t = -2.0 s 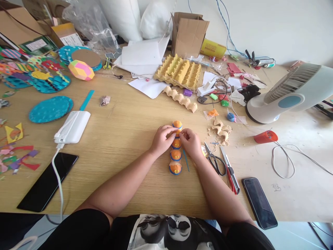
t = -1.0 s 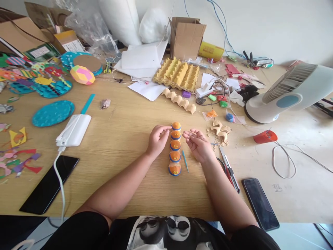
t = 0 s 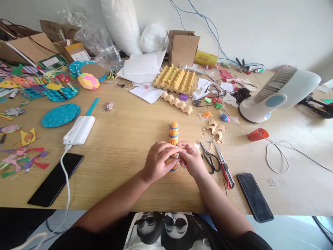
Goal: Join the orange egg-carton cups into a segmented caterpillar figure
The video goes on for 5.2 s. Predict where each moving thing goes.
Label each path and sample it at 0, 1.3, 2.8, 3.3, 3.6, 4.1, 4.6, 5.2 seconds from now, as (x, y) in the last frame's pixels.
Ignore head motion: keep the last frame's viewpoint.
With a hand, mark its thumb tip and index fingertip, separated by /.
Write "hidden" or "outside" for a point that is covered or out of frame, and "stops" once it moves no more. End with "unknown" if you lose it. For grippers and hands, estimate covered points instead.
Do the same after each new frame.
left hand: (177, 157)/(180, 150) (174, 155)/(176, 151) (168, 148)/(172, 146) (175, 154)/(175, 151) (175, 152)/(175, 152) stops
right hand: (178, 148)/(177, 146) (177, 152)/(177, 156) (180, 146)/(180, 149) (177, 150)/(177, 156) (177, 150)/(175, 156) (176, 152)/(175, 153) stops

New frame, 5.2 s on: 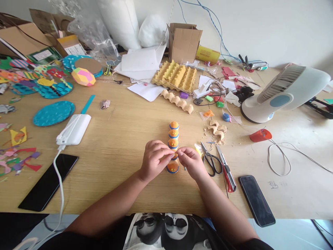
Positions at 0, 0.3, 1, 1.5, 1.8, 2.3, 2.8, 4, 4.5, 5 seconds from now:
right hand: (179, 151)/(177, 154) (176, 154)/(176, 156) (177, 153)/(176, 156) (177, 154)/(177, 157) (176, 155)/(177, 158) (176, 155)/(177, 158) (186, 148)/(189, 155) (177, 154)/(175, 159) (181, 150)/(178, 153) (181, 150)/(178, 155)

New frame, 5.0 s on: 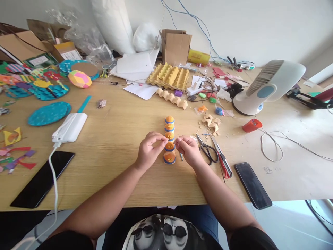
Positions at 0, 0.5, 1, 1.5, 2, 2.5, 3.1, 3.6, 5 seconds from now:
right hand: (177, 138)/(175, 145) (171, 144)/(170, 146) (172, 143)/(171, 145) stops

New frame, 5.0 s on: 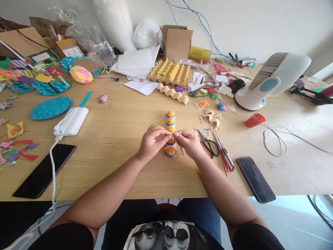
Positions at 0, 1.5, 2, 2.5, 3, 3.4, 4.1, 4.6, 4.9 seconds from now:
left hand: (171, 135)/(171, 136) (171, 135)/(170, 136) (171, 134)/(172, 134) (171, 135)/(171, 135) (171, 135)/(171, 135) (170, 134)/(170, 134) (170, 134)/(171, 133) (165, 127)/(165, 124) (161, 123)/(161, 121)
right hand: (174, 133)/(173, 138) (172, 134)/(173, 137) (172, 133)/(172, 137) (171, 134)/(171, 137) (171, 134)/(172, 136) (173, 132)/(173, 136) (172, 134)/(173, 136) (176, 124)/(175, 127) (174, 121)/(174, 124)

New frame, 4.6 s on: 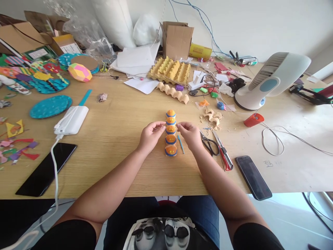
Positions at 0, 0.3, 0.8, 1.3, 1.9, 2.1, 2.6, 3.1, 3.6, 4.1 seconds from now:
left hand: (165, 127)/(165, 123) (162, 122)/(162, 120) (165, 117)/(165, 116) (168, 120)/(169, 117) (169, 120)/(169, 118) (169, 121)/(169, 119) (169, 122)/(169, 121) stops
right hand: (177, 124)/(176, 127) (175, 120)/(174, 123) stops

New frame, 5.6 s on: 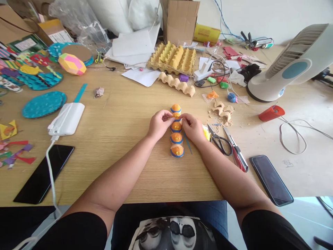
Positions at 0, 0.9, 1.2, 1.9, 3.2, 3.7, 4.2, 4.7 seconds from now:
thin blue sculpting tool: (188, 144) (188, 144) (188, 144) (187, 141) (196, 109) (190, 114) stops
right hand: (183, 120)/(178, 118) (185, 118)/(179, 117) (194, 112)/(188, 109) (193, 144)/(192, 146) (188, 108)/(192, 114) (183, 113)/(185, 116) stops

